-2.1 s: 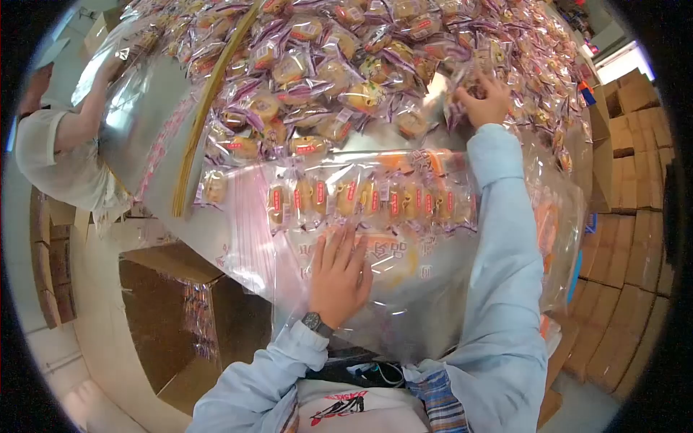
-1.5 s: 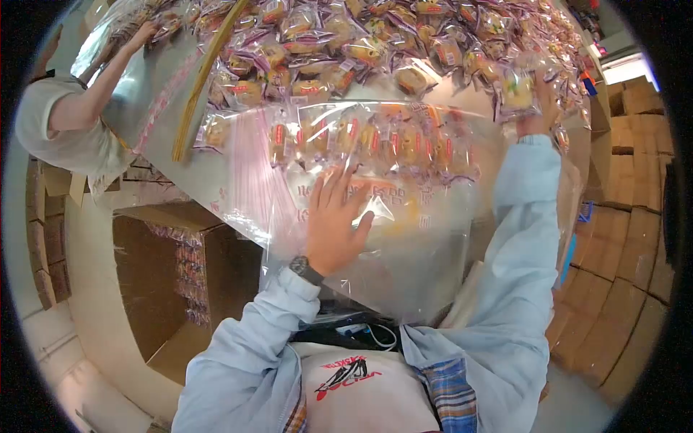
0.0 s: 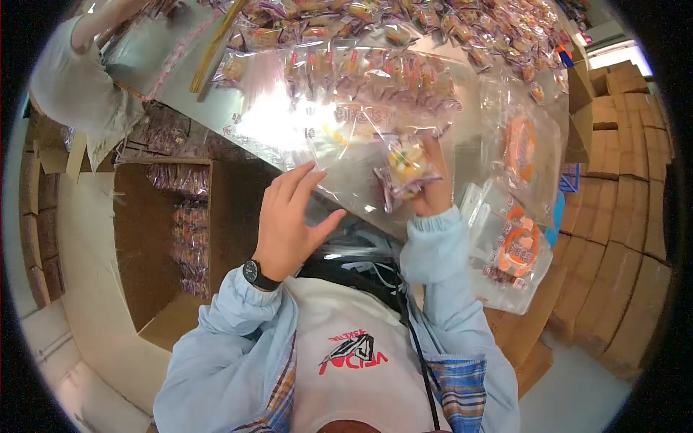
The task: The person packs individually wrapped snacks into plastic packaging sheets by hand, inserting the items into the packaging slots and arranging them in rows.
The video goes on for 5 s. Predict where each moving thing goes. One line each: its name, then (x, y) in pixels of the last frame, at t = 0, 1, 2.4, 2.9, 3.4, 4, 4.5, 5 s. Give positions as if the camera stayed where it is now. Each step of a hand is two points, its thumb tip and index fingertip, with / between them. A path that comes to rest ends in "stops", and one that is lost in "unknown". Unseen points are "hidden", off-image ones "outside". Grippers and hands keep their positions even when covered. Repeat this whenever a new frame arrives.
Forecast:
small cake in purple-edged wrapper: (395, 186) (373, 148) (298, 119) stops
small cake in purple-edged wrapper: (408, 160) (387, 109) (381, 104) (369, 118) (332, 120) (321, 116) stops
left hand: (331, 207)/(322, 173) (288, 194)/(273, 176) (308, 154)/(309, 145) (304, 156)/(305, 148) (309, 155)/(309, 147) (275, 184)/(266, 160) (300, 225)/(296, 208) (351, 195)/(326, 163)
right hand: (426, 139)/(412, 132) (387, 136)/(402, 103) (309, 155)/(309, 115) (355, 132)/(380, 101) (318, 152)/(323, 111) (305, 149)/(328, 107) (315, 156)/(345, 101) (387, 174)/(414, 145)

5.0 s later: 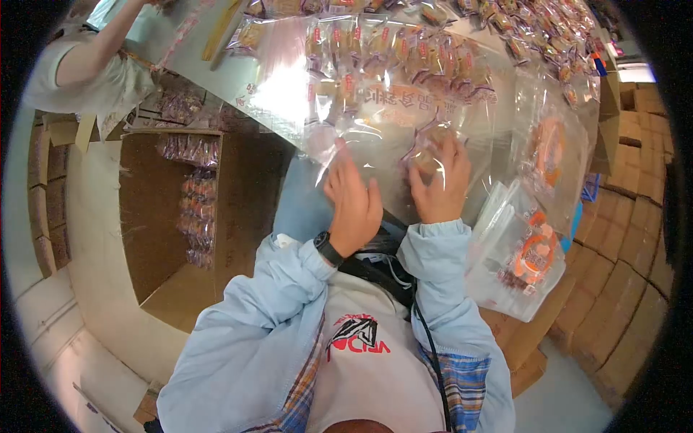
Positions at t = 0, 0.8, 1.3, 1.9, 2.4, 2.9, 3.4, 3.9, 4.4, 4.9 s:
small cake in purple-edged wrapper: (321, 97) (316, 98) (313, 86) (317, 85) (310, 87) stops
small cake in purple-edged wrapper: (345, 94) (342, 90) (338, 82) (344, 82) (336, 88) (336, 90) (336, 85) (342, 90) stops
small cake in purple-edged wrapper: (436, 141) (368, 100) (366, 91) (367, 88) (361, 92) (361, 96) (361, 94) (369, 91) stops
small cake in purple-edged wrapper: (423, 162) (437, 123) (437, 123) (422, 104) (402, 98) (390, 94) (387, 94) (388, 95) (400, 97) (400, 97)
left hand: (372, 182)/(348, 144) (347, 120)/(321, 114) (327, 111)/(304, 109) (371, 111)/(334, 92) (378, 122)/(349, 87) (350, 132)/(308, 111) (354, 131)/(326, 105) (355, 139)/(357, 118) (354, 193)/(358, 181) (317, 240)/(323, 237)
right hand: (412, 162)/(446, 134) (363, 125)/(378, 88) (361, 117)/(374, 87) (405, 134)/(417, 95) (383, 118)/(411, 92) (365, 127)/(390, 89) (362, 123)/(377, 97) (377, 124)/(409, 90) (375, 221)/(390, 174) (367, 191)/(387, 154)

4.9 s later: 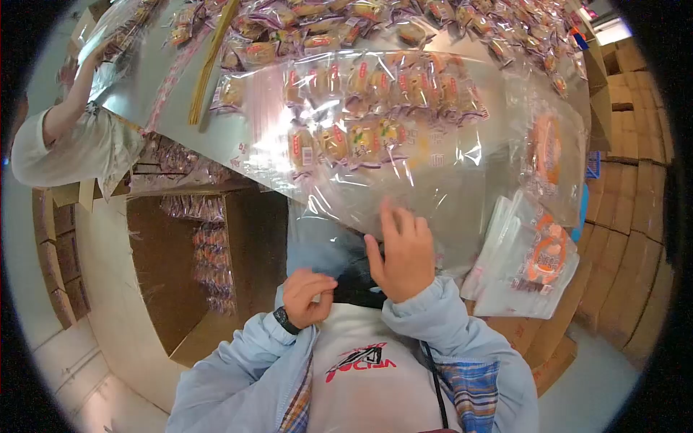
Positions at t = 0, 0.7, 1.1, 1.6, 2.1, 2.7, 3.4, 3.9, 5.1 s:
left hand: (333, 290)/(338, 288) (284, 213)/(276, 199) (321, 218)/(292, 168) (307, 212)/(287, 172) (276, 200)/(278, 168) (278, 193)/(282, 169) (280, 192)/(286, 183) (286, 203)/(285, 200) (331, 190)/(324, 174)
right hand: (373, 241)/(387, 203) (395, 217)/(418, 185) (322, 183)/(344, 142) (314, 165)/(321, 135) (332, 172)/(335, 133) (343, 171)/(347, 143) (379, 164)/(394, 137) (388, 247)/(385, 208) (322, 18)/outside

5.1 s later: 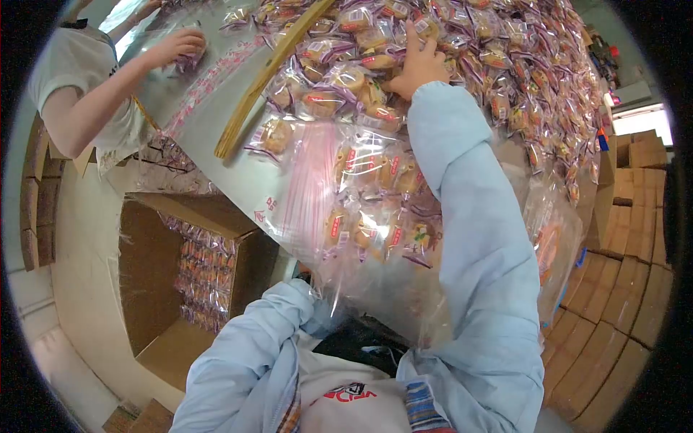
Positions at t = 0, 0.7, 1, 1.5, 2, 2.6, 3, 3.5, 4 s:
clear printed plastic packaging bag: (390, 238) (390, 238) (390, 238) (390, 238) (390, 238) (406, 247) (401, 244) (407, 266) (403, 246)
small cake in purple-edged wrapper: hidden hidden hidden hidden (462, 403) (412, 352) (398, 336) hidden hidden
small cake in purple-edged wrapper: hidden (471, 127) (466, 108) (523, 118) (477, 355) (405, 371) (382, 359) (381, 368) (425, 342)
left hand: (341, 256)/(338, 237) (341, 252)/(338, 234) (335, 263)/(333, 245) (317, 260)/(313, 242) (382, 368)/(400, 355) (371, 314)/(395, 299) (367, 304)/(383, 294) (399, 340)/(407, 336) (394, 349)/(397, 335)
right hand: (391, 81)/(409, 21) (478, 83)/(488, 51) (461, 102)/(442, 56) (521, 118)/(536, 75) (456, 401)/(495, 349) (421, 375)/(428, 347) (383, 361)/(406, 334) (402, 376)/(396, 342) (443, 361)/(448, 329)

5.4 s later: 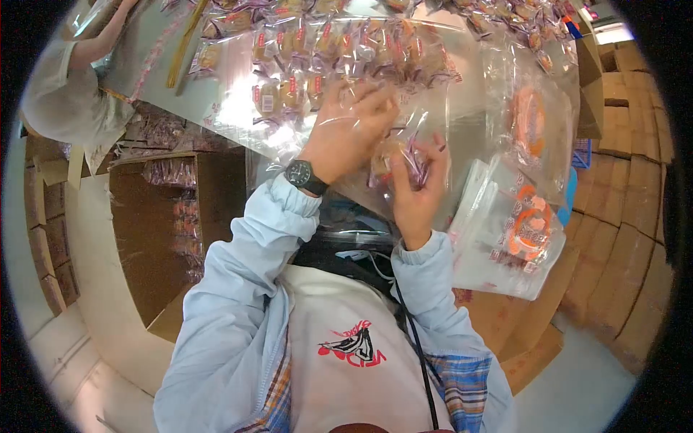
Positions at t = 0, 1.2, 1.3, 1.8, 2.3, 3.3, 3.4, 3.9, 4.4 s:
small cake in purple-edged wrapper: (388, 160) (412, 112) (407, 110) (398, 100) (386, 88) (389, 94) stops
small cake in purple-edged wrapper: (410, 162) (419, 138) (411, 131) (408, 147) (412, 133) (415, 132) (409, 140) (409, 132) (414, 127)
left hand: (378, 129)/(393, 111) (372, 118)/(375, 97) (376, 115)/(378, 88) (380, 114)/(386, 89) (388, 114)/(402, 92) (389, 123)/(400, 107) (391, 123)/(403, 106) (389, 119)/(399, 100) (386, 116)/(401, 98)
right hand: (392, 158)/(417, 140) (400, 122)/(429, 116) (393, 109)/(425, 101) (389, 155)/(426, 119) (403, 140)/(425, 116) (399, 131)/(440, 119) (394, 136)/(434, 125) (404, 142)/(421, 128) (405, 134)/(430, 115)

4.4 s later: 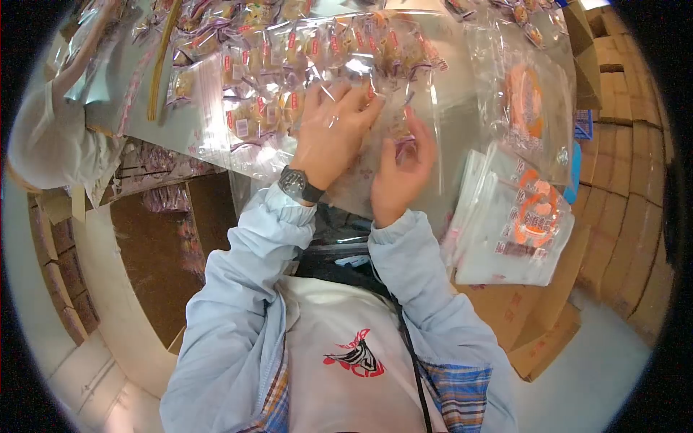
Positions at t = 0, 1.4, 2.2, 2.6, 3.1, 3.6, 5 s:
clear printed plastic packaging bag: (336, 128) (337, 129) (336, 129) (335, 121) (331, 128) (330, 126) (328, 112)
small cake in purple-edged wrapper: (398, 128) (408, 101) (411, 97) (405, 99) (405, 99) (402, 97) (408, 100)
left hand: (364, 122)/(378, 100) (389, 111)/(390, 94) (391, 116)/(387, 92) (405, 146)/(415, 120) (368, 134)/(375, 97) (356, 126)/(361, 91) (349, 132)/(352, 103)
right hand: (388, 137)/(412, 113) (434, 173)/(438, 155) (422, 176)/(435, 153) (376, 265)/(372, 234) (396, 141)/(398, 126) (401, 112)/(424, 111) (376, 119)/(386, 109)

